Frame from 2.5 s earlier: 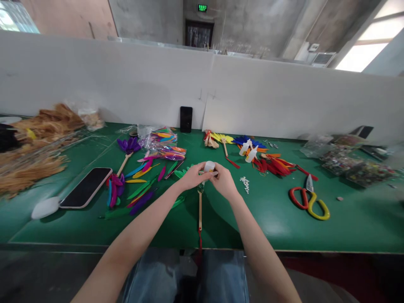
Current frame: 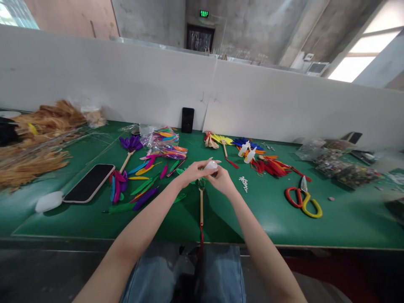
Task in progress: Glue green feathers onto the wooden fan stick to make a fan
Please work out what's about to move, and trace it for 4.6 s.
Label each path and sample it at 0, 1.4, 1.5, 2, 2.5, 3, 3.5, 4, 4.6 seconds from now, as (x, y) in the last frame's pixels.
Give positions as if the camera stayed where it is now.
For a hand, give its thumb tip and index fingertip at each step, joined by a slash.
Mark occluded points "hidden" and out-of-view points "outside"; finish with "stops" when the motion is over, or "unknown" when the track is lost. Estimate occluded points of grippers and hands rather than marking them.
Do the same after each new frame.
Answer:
left hand: (217, 169)/(221, 163) (215, 170)/(217, 163) (215, 170)/(217, 163) (216, 172)/(210, 174) (217, 175)/(206, 177) (218, 175)/(207, 176) stops
right hand: (205, 174)/(206, 171) (204, 174)/(204, 168) (204, 174)/(203, 169) (205, 174)/(210, 177) (206, 175)/(208, 179) (208, 175)/(208, 180) (207, 175)/(203, 175) stops

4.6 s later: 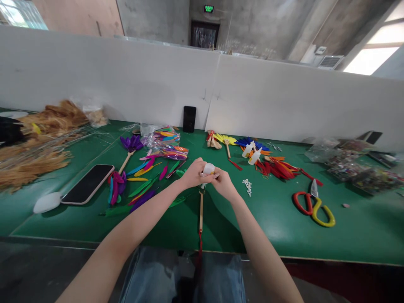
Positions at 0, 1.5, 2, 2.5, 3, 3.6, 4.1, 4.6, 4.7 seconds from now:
small white glue bottle: (208, 170) (206, 169) (210, 167) (208, 173) (214, 171) (206, 177) stops
left hand: (217, 176)/(206, 176) (215, 174)/(204, 176) (218, 172)/(208, 173) (207, 177)/(208, 162) (215, 251)/(217, 223) (213, 249)/(216, 222) stops
right hand: (206, 176)/(205, 176) (204, 176)/(205, 179) (208, 172)/(207, 174) (204, 178)/(205, 178) (207, 173)/(208, 173) (199, 181)/(210, 186) stops

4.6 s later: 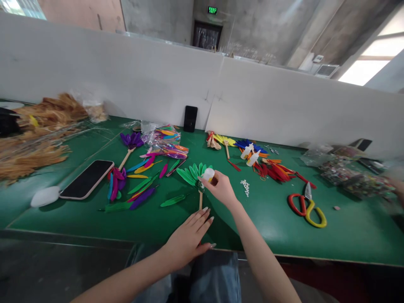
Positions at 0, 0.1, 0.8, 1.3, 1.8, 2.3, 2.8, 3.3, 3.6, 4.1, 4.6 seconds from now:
small white glue bottle: (208, 175) (206, 176) (205, 178) (210, 178) (207, 178) (210, 177) (212, 176) (211, 181) (214, 177) (209, 181) (217, 177)

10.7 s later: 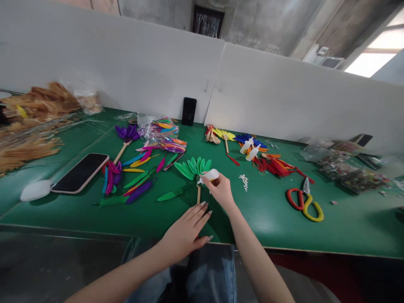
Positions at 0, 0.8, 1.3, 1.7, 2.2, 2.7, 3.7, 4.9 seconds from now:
small white glue bottle: (211, 175) (211, 176) (214, 174) (215, 174) (218, 173) (221, 173) (214, 176) (228, 161)
right hand: (203, 177)/(204, 174) (202, 177)/(203, 174) (206, 175)/(207, 172) (207, 175)/(209, 172) (211, 173)/(211, 169) (213, 173)/(213, 168) (207, 177)/(207, 174) (229, 159)/(217, 155)

